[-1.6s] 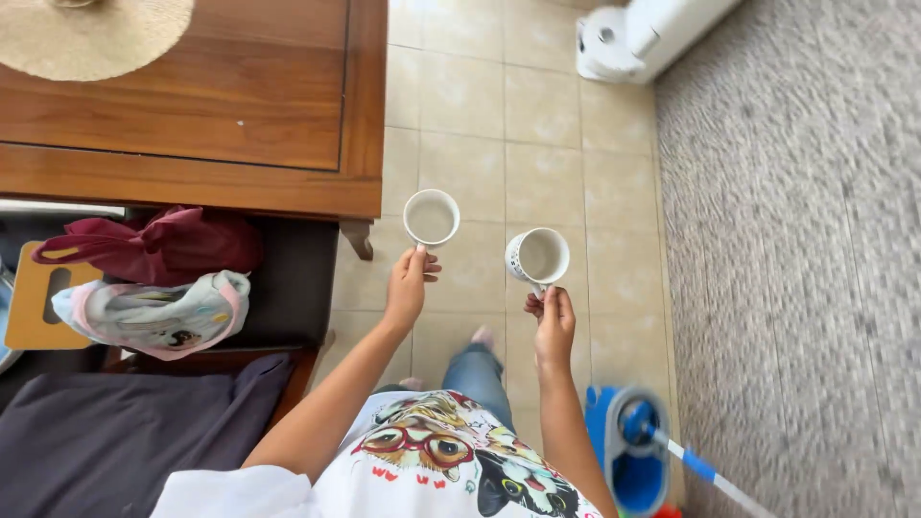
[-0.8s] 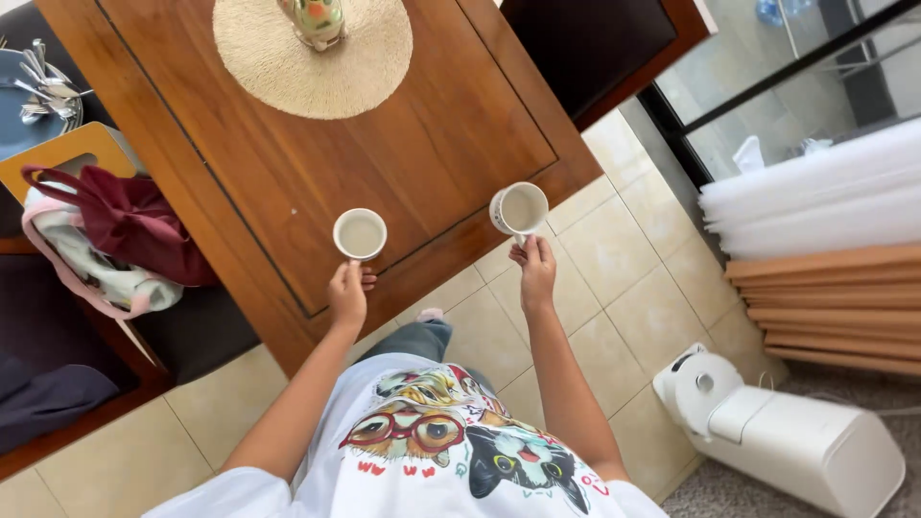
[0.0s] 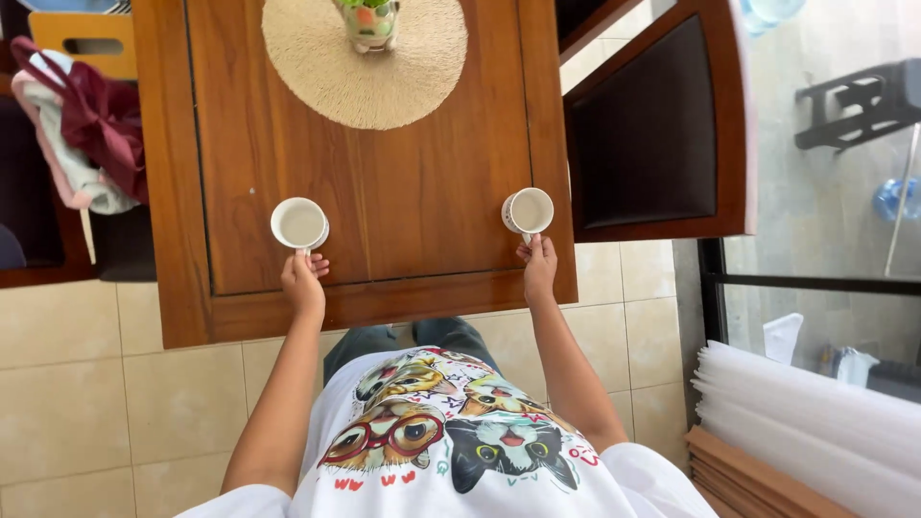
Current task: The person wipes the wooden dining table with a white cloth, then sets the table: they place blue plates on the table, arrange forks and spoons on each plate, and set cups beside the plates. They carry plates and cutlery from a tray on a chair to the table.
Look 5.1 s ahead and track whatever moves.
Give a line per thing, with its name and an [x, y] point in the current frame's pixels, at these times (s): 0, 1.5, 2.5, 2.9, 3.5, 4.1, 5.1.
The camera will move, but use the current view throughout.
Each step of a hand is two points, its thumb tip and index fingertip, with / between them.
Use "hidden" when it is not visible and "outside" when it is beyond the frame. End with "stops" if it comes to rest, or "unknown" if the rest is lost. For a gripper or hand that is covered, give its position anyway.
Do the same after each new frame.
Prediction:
white patterned mug: [299, 224] [256, 223] [281, 217] [282, 219] [285, 228] [290, 232] [298, 236]
white patterned mug: [528, 211] [506, 208] [502, 204] [500, 209] [497, 220] [502, 221] hidden
left hand: [296, 253]/[311, 262] [248, 249]/[266, 250] [277, 244]/[293, 251] [278, 246]/[295, 255] [280, 256]/[295, 265] [284, 265]/[284, 262] outside/[7, 395]
right hand: [538, 235]/[526, 244] [518, 229]/[510, 243] [512, 225]/[504, 238] [510, 231]/[501, 243] [508, 243]/[501, 253] [494, 265]/[496, 267] outside

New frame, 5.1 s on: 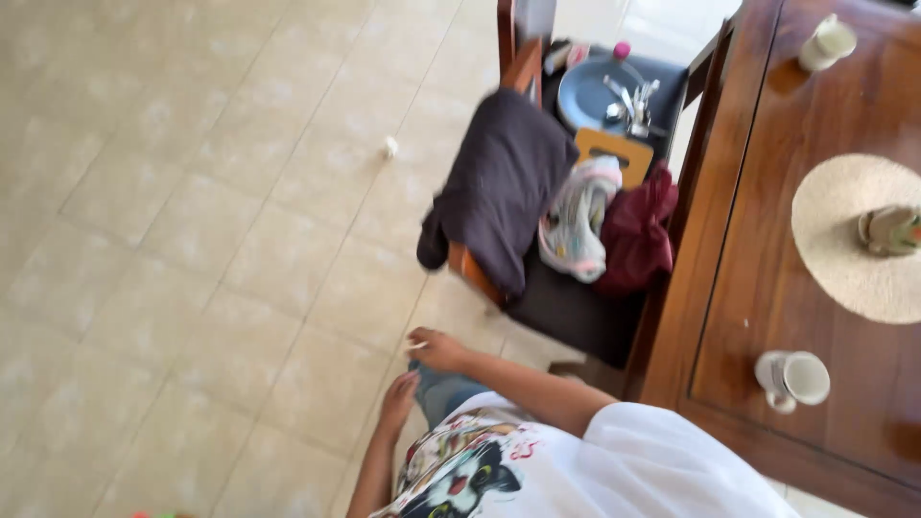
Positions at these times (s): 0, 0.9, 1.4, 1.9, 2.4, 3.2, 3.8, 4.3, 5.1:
bunch of metal spoons and forks: [630, 104] [630, 104] [630, 104] [630, 104] [630, 104] [634, 125] [628, 128] [616, 124] [612, 114]
left hand: [416, 378]/[419, 373] outside outside outside/[585, 9] [617, 41]/[621, 49] [648, 137]/[646, 154] [637, 126]/[639, 133] [619, 107]/[629, 119] [629, 115]/[653, 135]
right hand: [410, 353]/[410, 338] outside [577, 32]/[575, 45] [574, 78]/[570, 87] [586, 102]/[580, 118] [640, 108]/[619, 117] [633, 112]/[624, 113] [612, 110]/[609, 114] [588, 102]/[566, 104]

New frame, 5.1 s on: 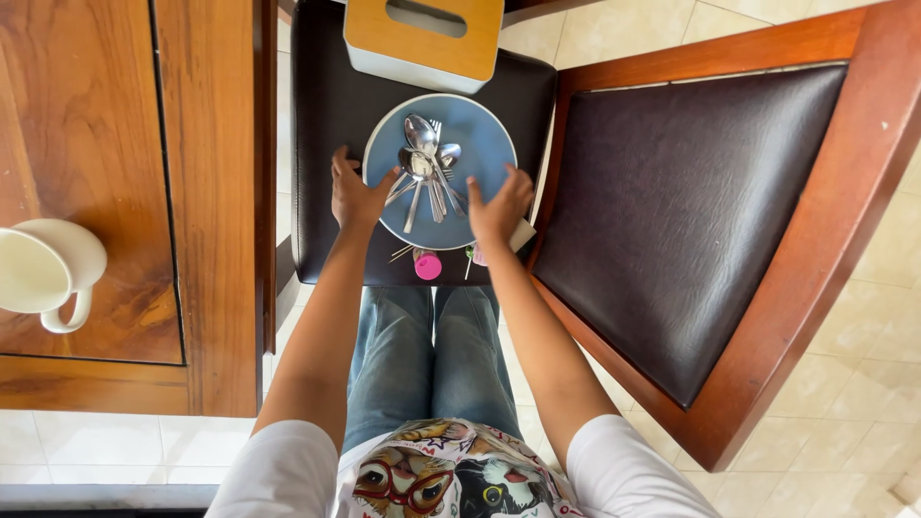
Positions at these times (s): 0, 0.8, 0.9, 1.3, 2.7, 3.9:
blue plate with white rim: [440, 171] [443, 168] [441, 169] [433, 166] [267, 173] [114, 91]
bunch of metal spoons and forks: [424, 170] [429, 165] [427, 163] [420, 158] [246, 160] [79, 71]
left hand: [397, 171]/[345, 147] [391, 158]/[363, 148] [390, 157]/[362, 146] [375, 151]/[345, 132] [133, 172]/[76, 151] outside
right hand: [470, 179]/[505, 166] [500, 154]/[508, 155] [500, 155]/[507, 155] [501, 157]/[513, 156] [388, 166]/[399, 148] [219, 104]/[241, 88]

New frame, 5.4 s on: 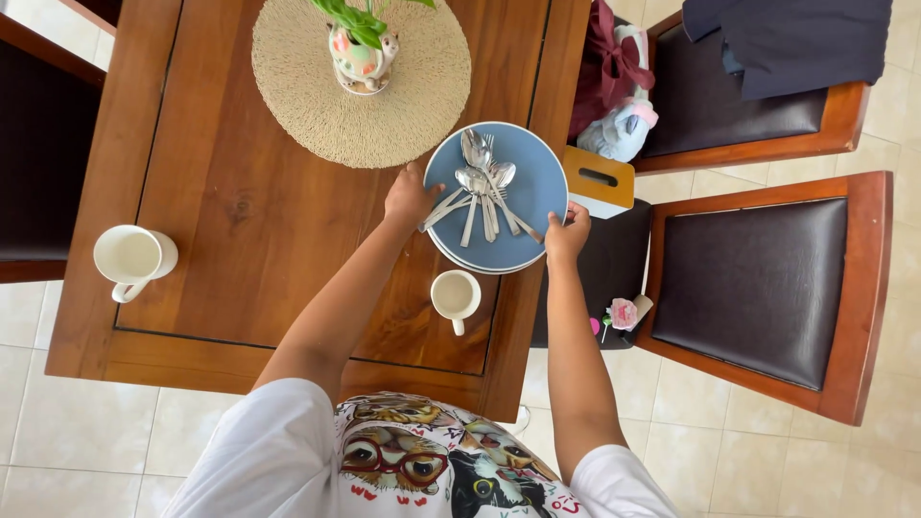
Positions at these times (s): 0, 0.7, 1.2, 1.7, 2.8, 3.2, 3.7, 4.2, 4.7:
blue plate with white rim: [495, 196] [450, 170] [288, 150] [240, 148] [233, 155] [225, 152] stops
blue plate with white rim: hidden [508, 210] [508, 210] [508, 210] [508, 210] [508, 210] [491, 200] [490, 206] [506, 188]
bunch of metal spoons and forks: [481, 186] [431, 162] [270, 141] [217, 139] [212, 147] stops
left hand: [443, 192]/[416, 177] [387, 169]/[366, 166] [209, 142]/[186, 140] [162, 143]/[142, 142] [164, 152]/[133, 151] [339, 158]/[327, 145] [450, 211]/[419, 184] [448, 216]/[419, 193] [459, 196]/[429, 176]
right hand: [551, 213]/[565, 204] [515, 183]/[529, 171] [362, 163]/[378, 150] [311, 157]/[327, 144] [303, 171]/[322, 146] [437, 180]/[454, 164] [535, 234]/[563, 218] [537, 235]/[562, 221] [559, 217]/[584, 204]

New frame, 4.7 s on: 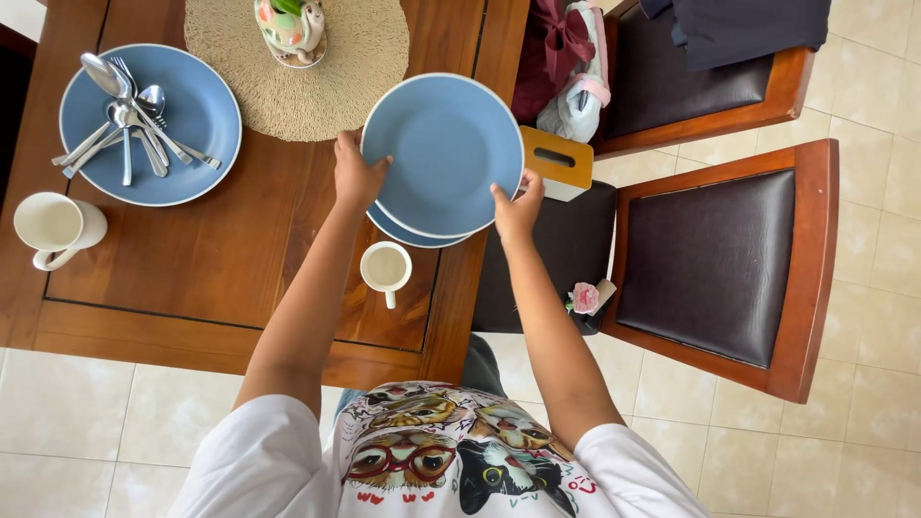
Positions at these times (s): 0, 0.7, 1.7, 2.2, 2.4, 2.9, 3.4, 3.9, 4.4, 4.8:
blue plate with white rim: [442, 155] [483, 37] outside outside stops
blue plate with white rim: [410, 235] [410, 235] [410, 235] [410, 235] [410, 235] [417, 181] [422, 160] [390, 170] [261, 229] [158, 170]
left hand: [390, 162]/[358, 141] [431, 57]/[410, 38] outside [425, 4]/outside [420, 56]/[400, 50] [383, 170]/[354, 167] [374, 159]/[345, 154] [291, 207]/[258, 205] [30, 333]/outside outside
right hand: [494, 184]/[519, 170] [546, 58]/[557, 32] outside [525, 29]/[536, 2] [508, 104]/[511, 90] [488, 175]/[500, 156] [491, 167]/[498, 149] [442, 200]/[452, 178] [247, 292]/[258, 270] [20, 195]/[32, 173]

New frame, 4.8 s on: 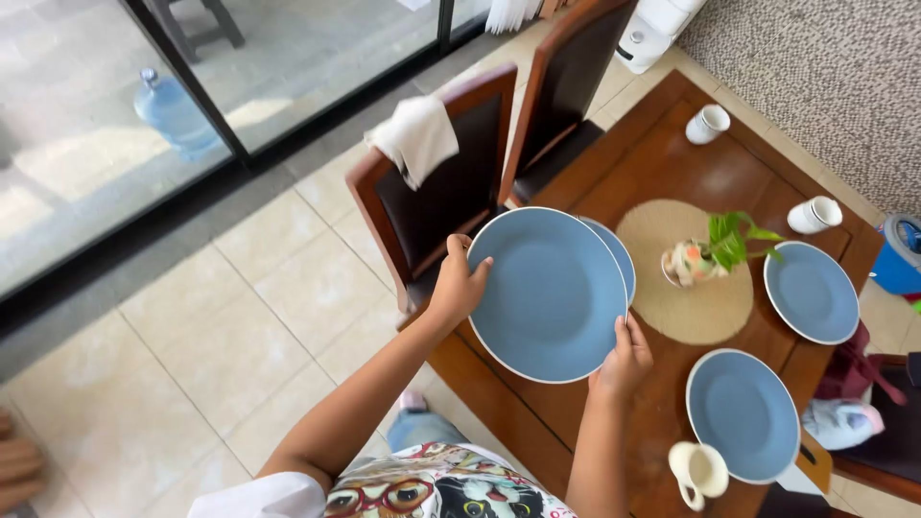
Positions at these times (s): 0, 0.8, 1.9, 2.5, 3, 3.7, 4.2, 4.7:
blue plate with white rim: [547, 295] [435, 111] [615, 114] [638, 184] [654, 206] [657, 204] [658, 197] [656, 193]
left hand: [488, 256]/[469, 242] [390, 29]/[389, 18] [638, 50]/[648, 42] [665, 130]/[680, 135] [679, 153]/[697, 157] [678, 157]/[694, 157] [680, 148]/[684, 150] [681, 143]/[684, 145]
right hand: [621, 317]/[621, 305] [469, 137]/[481, 135] [590, 120]/[605, 130] [620, 192]/[628, 205] [642, 217]/[646, 233] [646, 210]/[651, 225] [643, 201]/[647, 217] [639, 196]/[642, 211]

